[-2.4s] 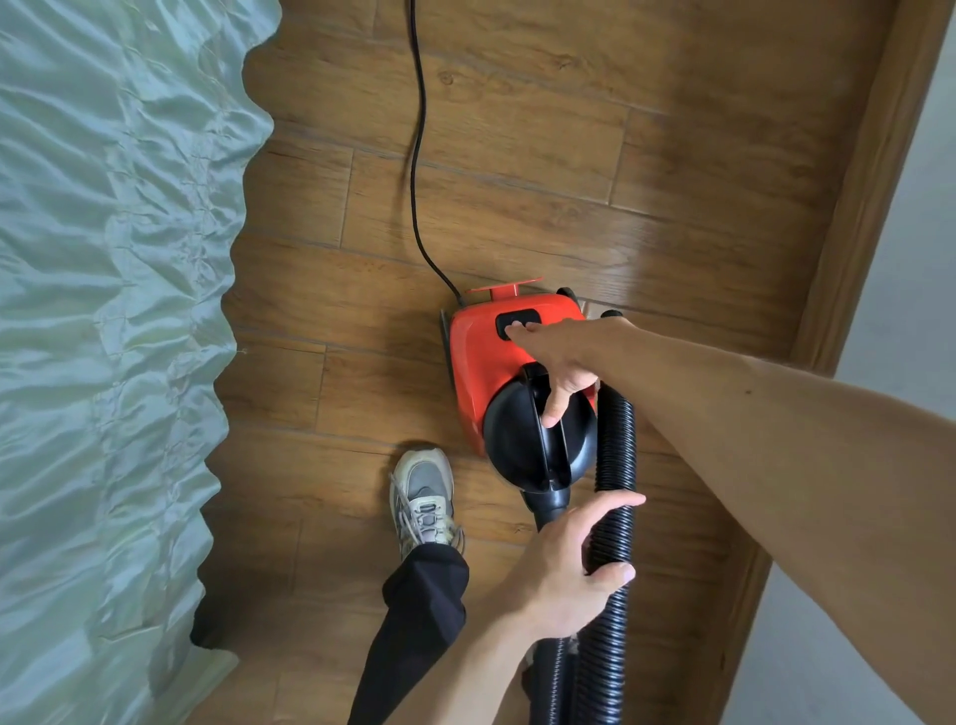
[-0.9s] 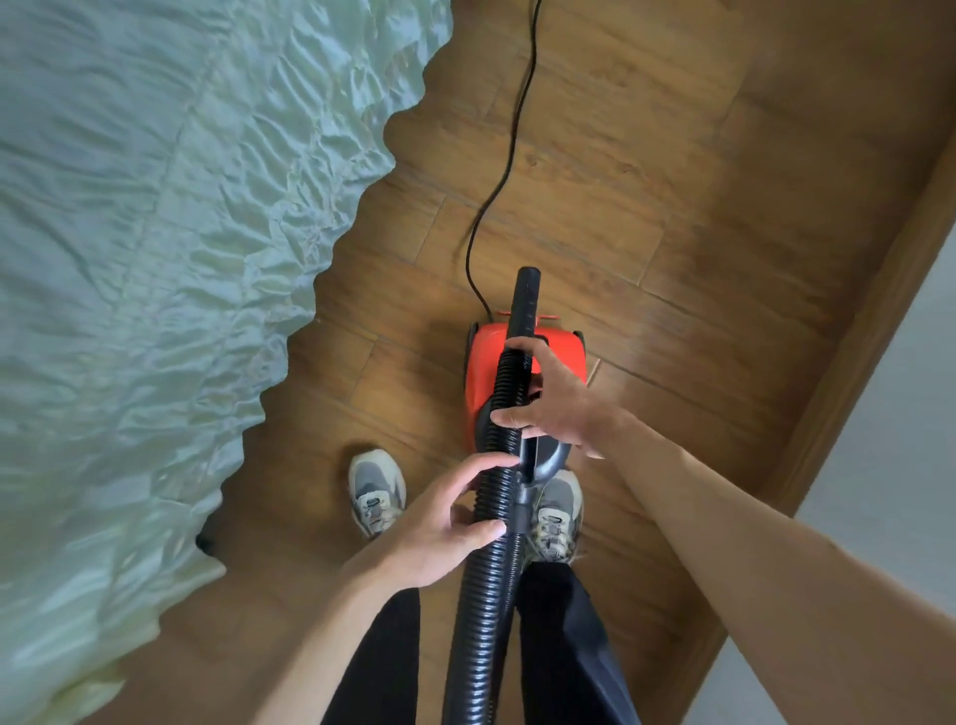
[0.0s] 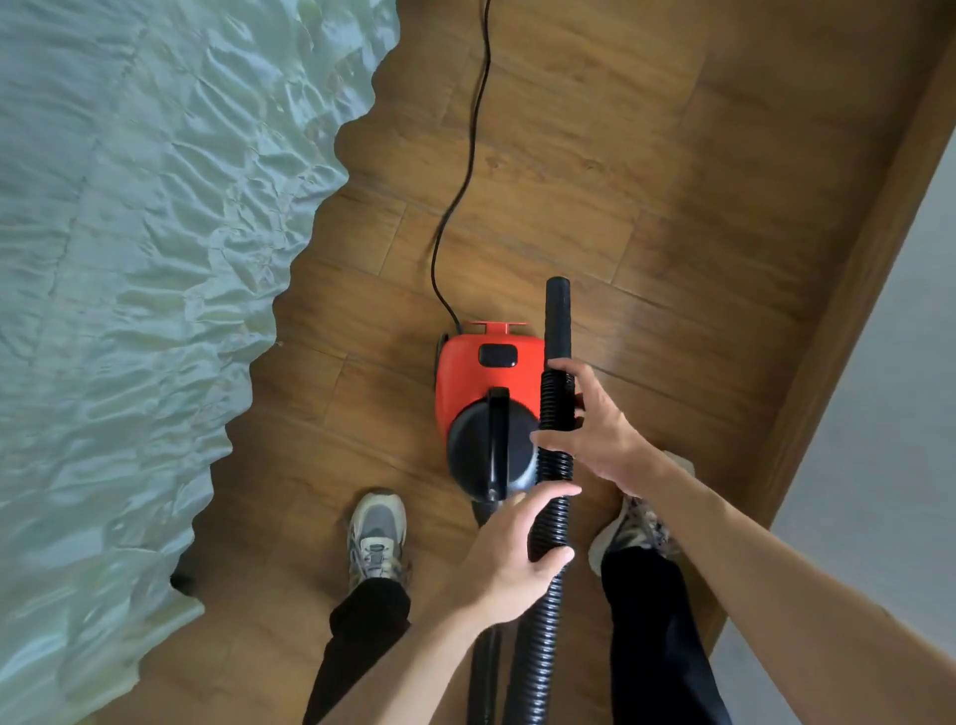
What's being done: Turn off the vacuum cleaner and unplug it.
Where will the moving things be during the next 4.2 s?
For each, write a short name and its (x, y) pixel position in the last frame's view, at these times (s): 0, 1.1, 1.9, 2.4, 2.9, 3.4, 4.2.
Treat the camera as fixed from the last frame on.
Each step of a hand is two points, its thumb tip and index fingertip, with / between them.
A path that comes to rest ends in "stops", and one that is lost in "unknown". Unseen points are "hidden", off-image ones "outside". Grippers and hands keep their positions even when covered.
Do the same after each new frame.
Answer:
black ribbed vacuum hose: (548, 523) (679, 494) (874, 471) (874, 471) hidden hidden hidden
left hand: (571, 546)/(582, 488) (646, 512)/(655, 471) (677, 389)/(665, 349) outside unknown
right hand: (537, 437)/(546, 368) (628, 440)/(615, 386) (677, 357)/(685, 314) outside unknown

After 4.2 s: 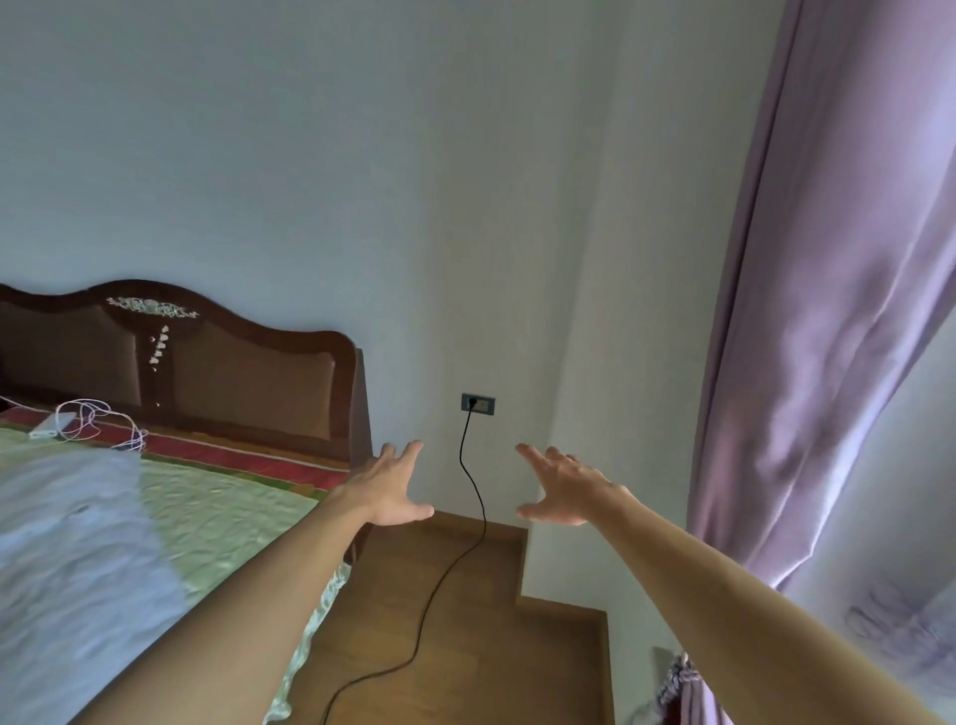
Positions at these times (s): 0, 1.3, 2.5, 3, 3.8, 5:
left hand: (433, 507)/(421, 437) (408, 387)/(416, 352) (450, 429)/(454, 412) (466, 442)/(469, 436) (465, 440)/(466, 439) (462, 433)/(462, 428)
right hand: (518, 509)/(519, 439) (459, 376)/(471, 347) (475, 403)/(483, 393) (466, 403)/(475, 408) stops

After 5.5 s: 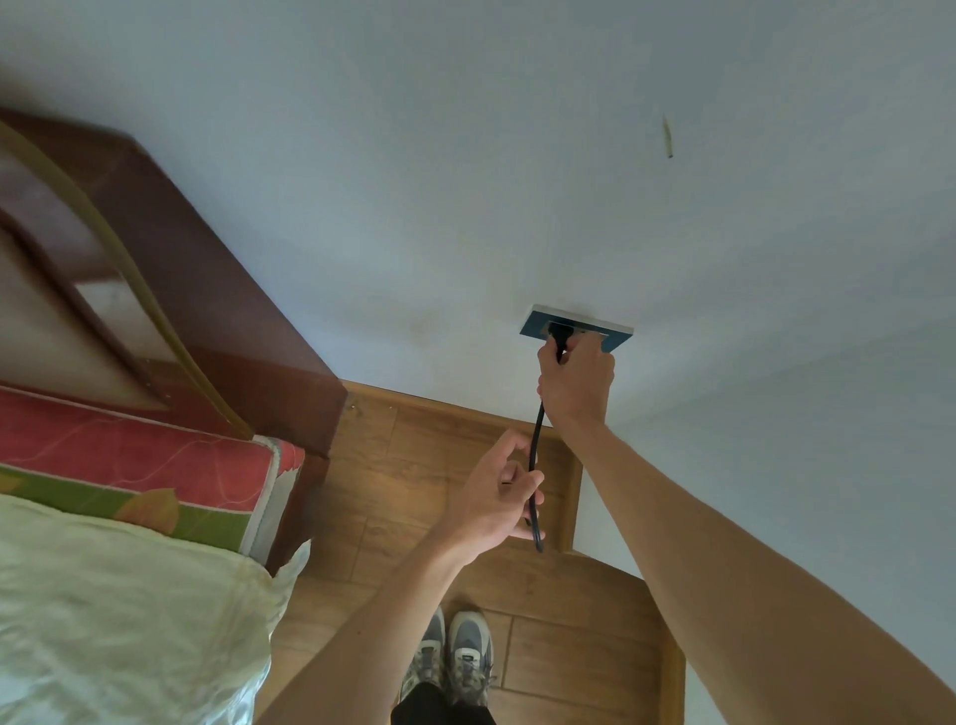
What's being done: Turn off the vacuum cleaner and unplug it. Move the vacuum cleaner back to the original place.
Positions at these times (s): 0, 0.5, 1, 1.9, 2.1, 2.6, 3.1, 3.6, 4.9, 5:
black power plug with cord: (560, 338) (555, 412) (560, 372) hidden hidden hidden hidden hidden hidden hidden
left hand: (541, 475)/(538, 456) (521, 554)/(523, 539) (536, 561)/(532, 548) unknown
right hand: (554, 337)/(561, 354) (542, 415)/(553, 425) (541, 365)/(555, 385) unknown

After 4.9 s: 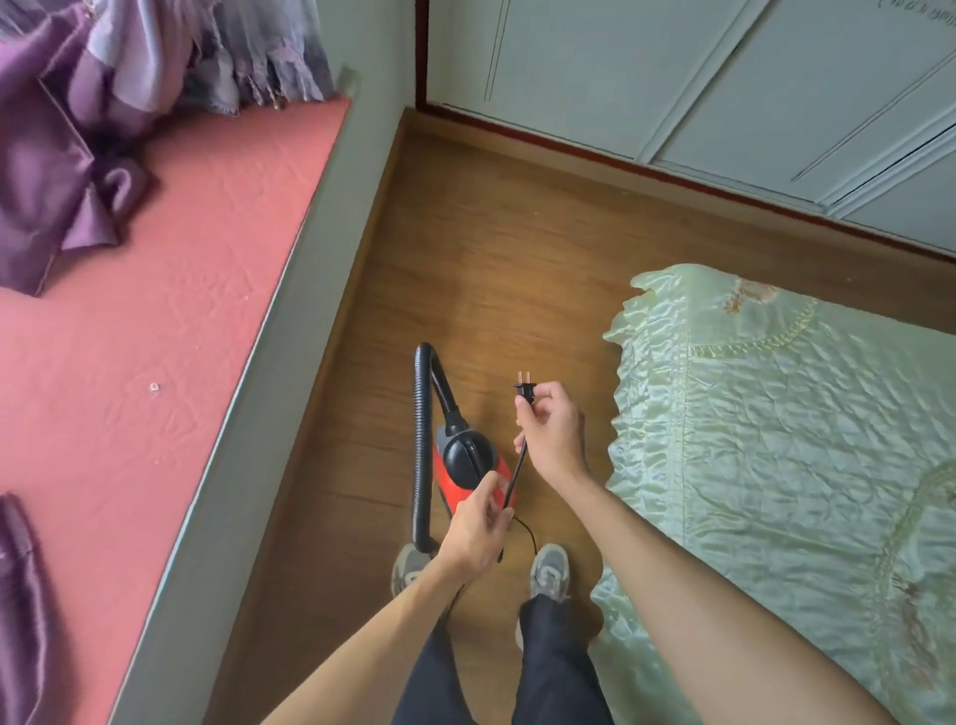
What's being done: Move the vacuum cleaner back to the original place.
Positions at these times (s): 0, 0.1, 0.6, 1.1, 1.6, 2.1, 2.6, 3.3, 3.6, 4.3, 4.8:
red and black vacuum cleaner: (469, 466) (469, 466) (469, 466) (469, 466) (469, 466) (469, 466) (469, 466) (469, 466) (471, 472) (479, 466) (502, 419)
black ribbed vacuum hose: (423, 433) (423, 433) (423, 433) (423, 433) (423, 433) (423, 433) (423, 433) (423, 433) (415, 464) (399, 460) (373, 355)
black power plug with cord: (524, 392) (515, 393) (516, 418) (497, 448) (469, 438) (463, 437) (466, 440) (466, 440) (465, 440) (466, 421) (493, 345)
left hand: (504, 509)/(506, 497) (497, 509)/(499, 499) (529, 520)/(529, 507) (521, 523)/(519, 515) (492, 505)/(489, 500) (489, 499)/(476, 495) (499, 511)/(462, 497) (442, 536)/(411, 520) (432, 526)/(414, 513) (413, 472)/(390, 465) (395, 393)/(371, 382)
right hand: (523, 397)/(530, 398) (513, 400)/(519, 399) (516, 426)/(522, 425) (498, 453)/(503, 452) (468, 442)/(473, 442) (461, 441)/(466, 437) (468, 454)/(479, 434) (467, 480)/(479, 450) (460, 470)/(473, 449) (475, 440)/(477, 430) (501, 369)/(504, 356)

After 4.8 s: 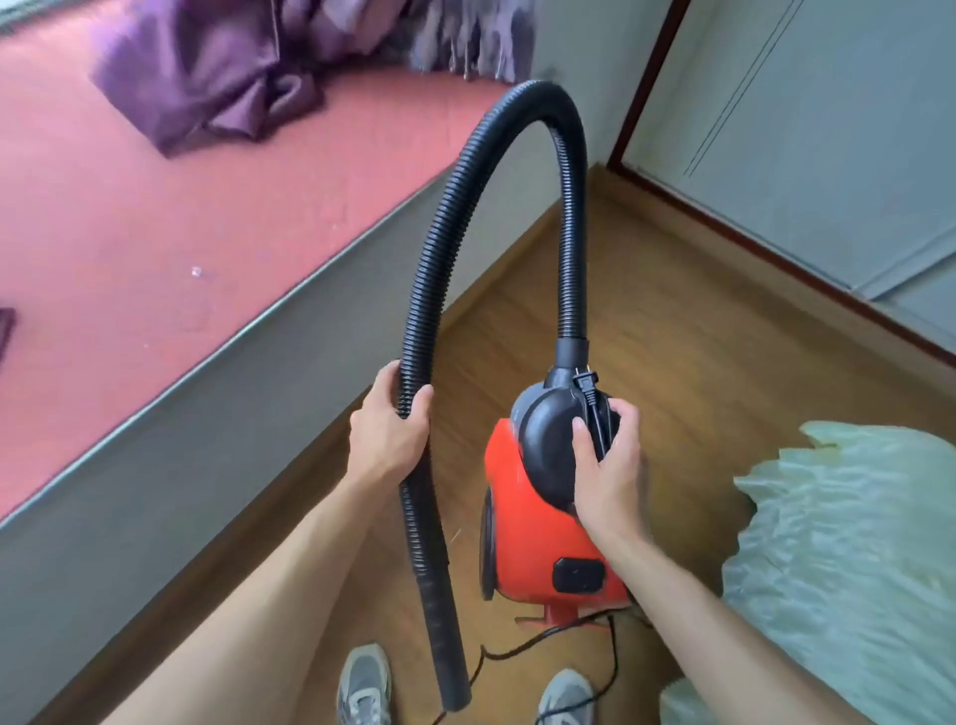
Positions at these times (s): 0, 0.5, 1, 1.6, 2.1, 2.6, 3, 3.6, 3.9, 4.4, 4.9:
red and black vacuum cleaner: (557, 501) (901, 217) hidden hidden outside outside outside outside outside outside outside
black ribbed vacuum hose: (423, 321) outside hidden hidden hidden hidden hidden hidden hidden hidden hidden
black power plug with cord: (587, 386) outside hidden hidden hidden hidden hidden hidden hidden hidden hidden
left hand: (426, 382)/(406, 357) outside unknown
right hand: (584, 420)/(598, 404) outside unknown

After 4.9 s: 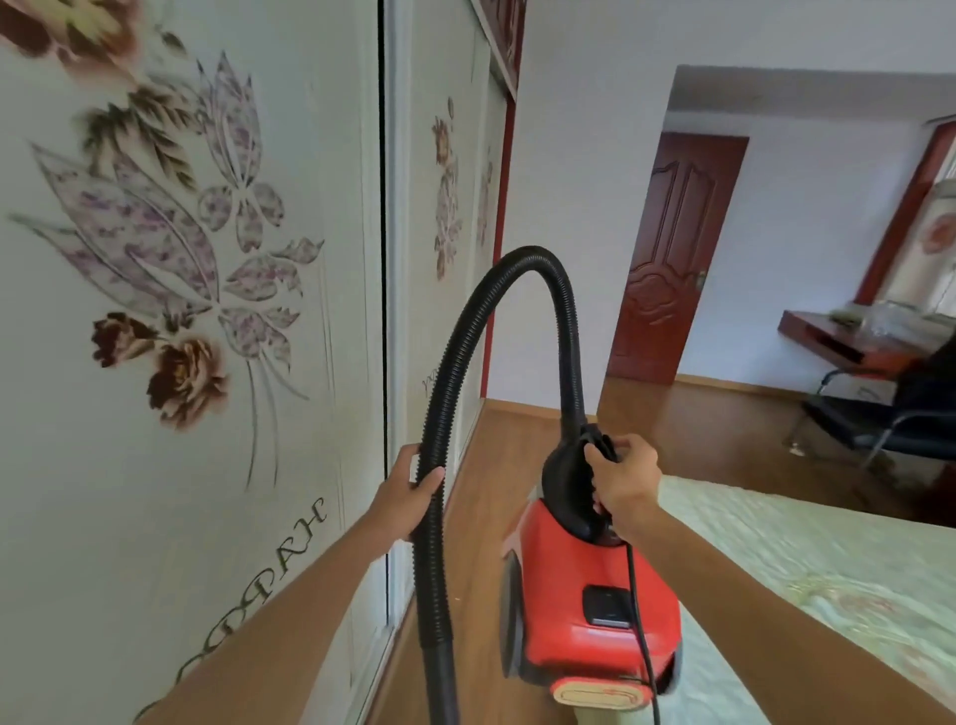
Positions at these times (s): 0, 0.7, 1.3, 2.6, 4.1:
red and black vacuum cleaner: (589, 576) (611, 445) (593, 398) (597, 342) (582, 327)
black ribbed vacuum hose: (444, 401) (521, 341) (542, 322) (556, 296) (552, 299)
black power plug with cord: (592, 435) (615, 370) (609, 344) (606, 306) (584, 308)
left hand: (444, 465)/(433, 447) (517, 382)/(509, 374) (543, 343)/(534, 339) (555, 314)/(549, 312) (553, 313)/(547, 312)
right hand: (592, 445)/(604, 445) (616, 377)/(626, 376) (608, 349)/(617, 349) (604, 310)/(609, 309) (584, 310)/(586, 312)

